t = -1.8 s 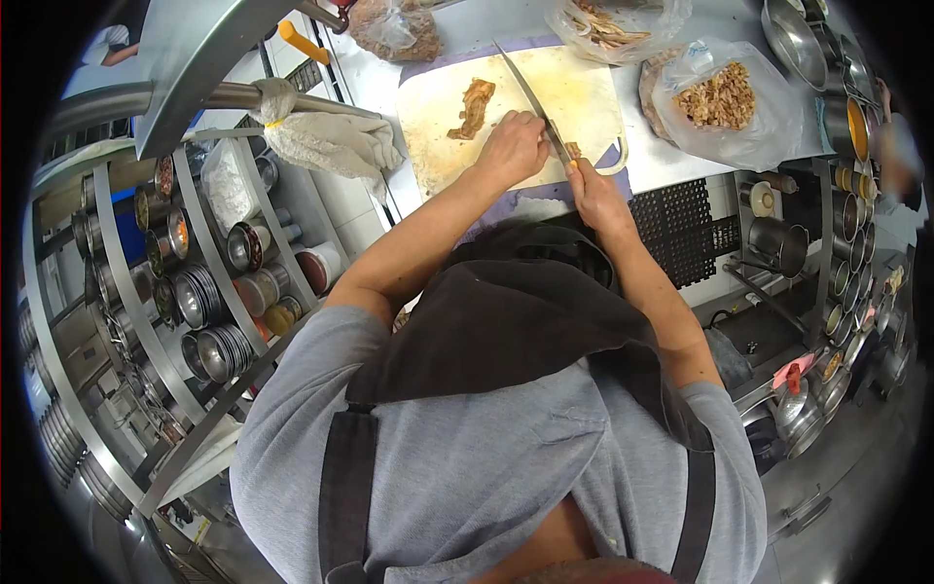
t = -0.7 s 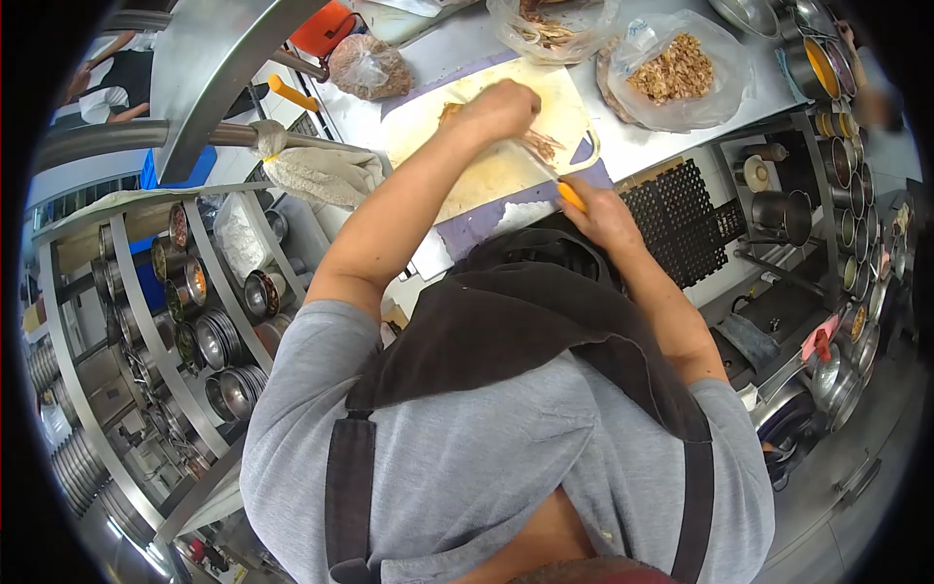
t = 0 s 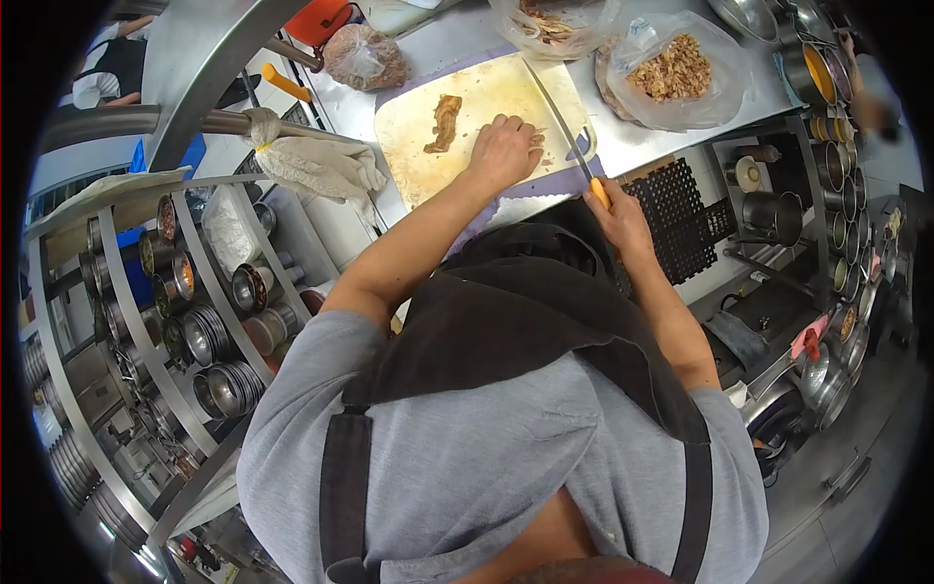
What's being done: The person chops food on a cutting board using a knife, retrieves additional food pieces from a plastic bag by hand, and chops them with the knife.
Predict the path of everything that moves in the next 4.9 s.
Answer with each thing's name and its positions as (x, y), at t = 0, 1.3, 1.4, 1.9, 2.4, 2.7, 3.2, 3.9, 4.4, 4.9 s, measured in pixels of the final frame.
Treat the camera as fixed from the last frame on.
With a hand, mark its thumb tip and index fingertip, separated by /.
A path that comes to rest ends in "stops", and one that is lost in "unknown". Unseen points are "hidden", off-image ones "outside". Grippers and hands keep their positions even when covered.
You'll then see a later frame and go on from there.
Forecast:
long knife with orange handle: (572, 146) (524, 117) (522, 113) (526, 121) (516, 122) (536, 124) (538, 136) (524, 132) (519, 128) (510, 122)
left hand: (538, 148)/(528, 133) (526, 145)/(525, 132) (525, 145)/(524, 133) (519, 152)/(515, 132) (517, 158)/(515, 137) (517, 150)/(515, 133) (518, 142)/(514, 127) (518, 143)/(511, 131) (510, 146)/(505, 130) (503, 147)/(501, 133)
right hand: (588, 189)/(597, 178) (547, 143)/(552, 142) (546, 141)/(551, 141) (546, 146)/(550, 146) (537, 148)/(542, 144) (558, 155)/(560, 153) (563, 168)/(567, 167) (552, 162)/(556, 160) (544, 155)/(549, 155) (536, 151)/(541, 149)

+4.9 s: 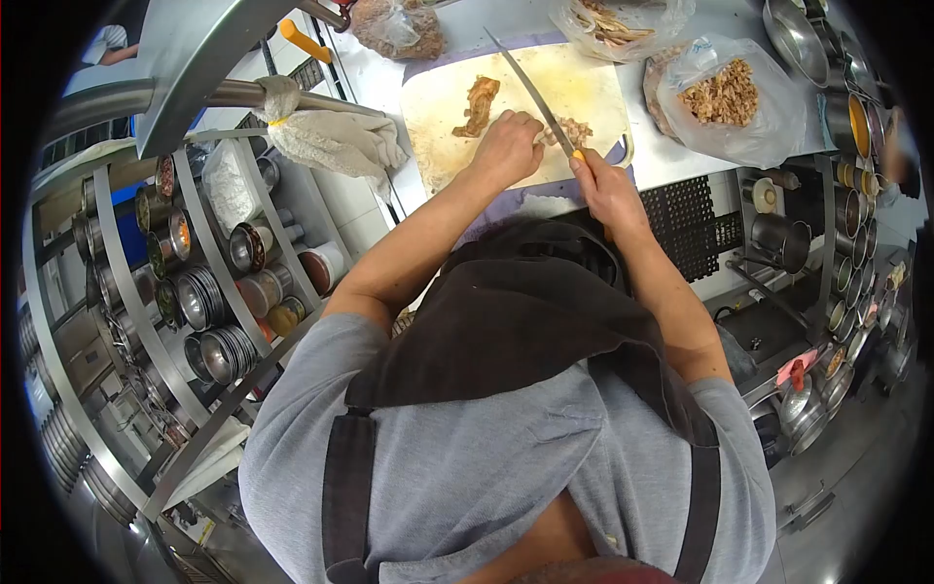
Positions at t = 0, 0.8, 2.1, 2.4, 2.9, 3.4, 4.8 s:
long knife with orange handle: (552, 120) (544, 119) (543, 123) (538, 112) (528, 109) (523, 118) (519, 121)
browned slice of meat: (479, 107) (479, 107) (536, 135) (535, 131) (531, 133) stops
left hand: (538, 143)/(538, 127) (535, 142)/(536, 130) (529, 133)/(531, 124) (528, 132)/(531, 120) (526, 134)/(525, 126) (521, 140)/(519, 132) (514, 136)/(515, 131)
right hand: (575, 156)/(579, 152) (566, 155)/(571, 150) (565, 157)/(570, 152) (565, 146)/(571, 142) (557, 142)/(562, 136) (554, 152)/(558, 148) (551, 150)/(555, 149)

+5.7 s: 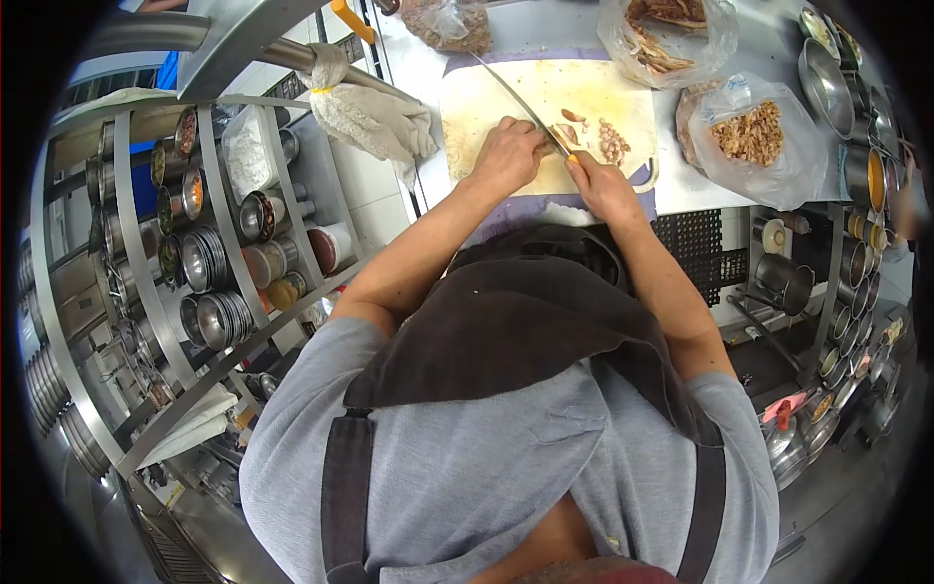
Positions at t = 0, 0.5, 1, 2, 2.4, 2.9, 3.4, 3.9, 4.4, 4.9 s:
long knife with orange handle: (543, 128) (540, 130) (546, 150) (631, 172) (628, 155) (618, 153) (606, 155) (584, 118) (575, 113) (573, 121)
browned slice of meat: (553, 139) (566, 140) (548, 152) (546, 145) (551, 144) (570, 137) stops
left hand: (537, 149)/(539, 137) (567, 134)/(566, 120) (563, 127)/(567, 122) (567, 97)/(566, 91) (564, 134)/(581, 115) (580, 140)/(574, 120) (581, 138)/(579, 132) (579, 139)/(580, 131) (573, 141)/(572, 130) (569, 138)/(566, 130)
right hand: (568, 161)/(575, 159) (578, 176)/(585, 153) (587, 195)/(592, 171) (643, 234)/(652, 217) (635, 214)/(643, 200) (630, 213)/(638, 198) (621, 197)/(625, 191) (601, 159)/(606, 152) (592, 150)/(598, 145) (590, 159)/(596, 156)

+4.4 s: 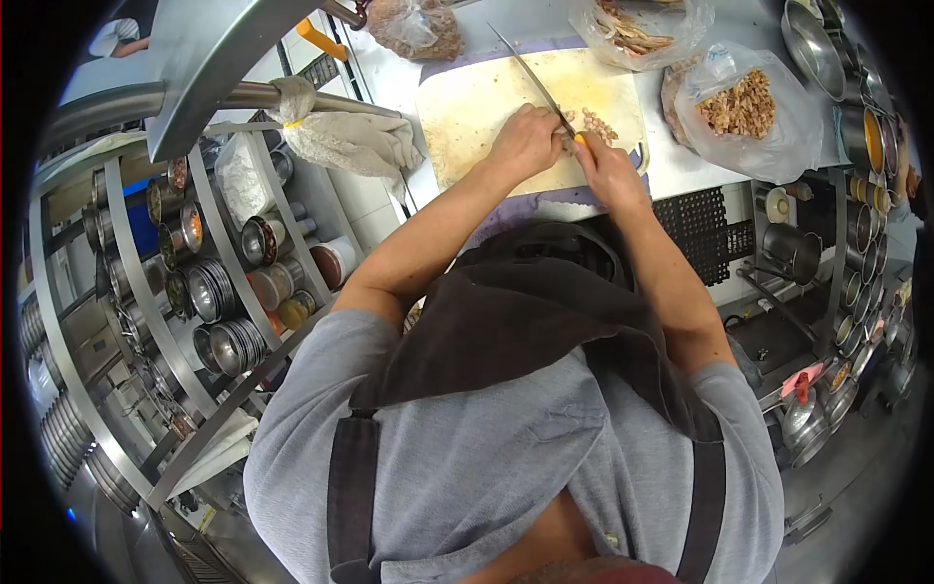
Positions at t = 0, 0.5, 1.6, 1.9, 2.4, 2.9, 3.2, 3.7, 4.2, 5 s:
long knife with orange handle: (555, 107) (554, 115) (554, 121) (543, 106) (572, 113) (573, 130) (557, 137) (553, 131) stops
browned slice of meat: (559, 137) (557, 137) (556, 141) (546, 146) (548, 143) (551, 145) (552, 149) (550, 149) (540, 153) (550, 149)
left hand: (557, 135)/(555, 124) (553, 133)/(549, 124) (545, 127)/(545, 126) (536, 117)/(537, 117) (535, 138)/(539, 127) (555, 154)/(553, 141) (546, 154)/(544, 146) (544, 152)/(542, 149) (534, 156)/(529, 146) (544, 152)/(537, 144)
right hand: (577, 143)/(583, 137) (576, 152)/(582, 148) (581, 154)/(587, 153) (566, 139)/(571, 136) (597, 151)/(600, 148) (597, 169)/(599, 166) (581, 174)/(587, 166) (579, 166)/(583, 163) (575, 169)/(579, 163) (574, 162)/(579, 155)

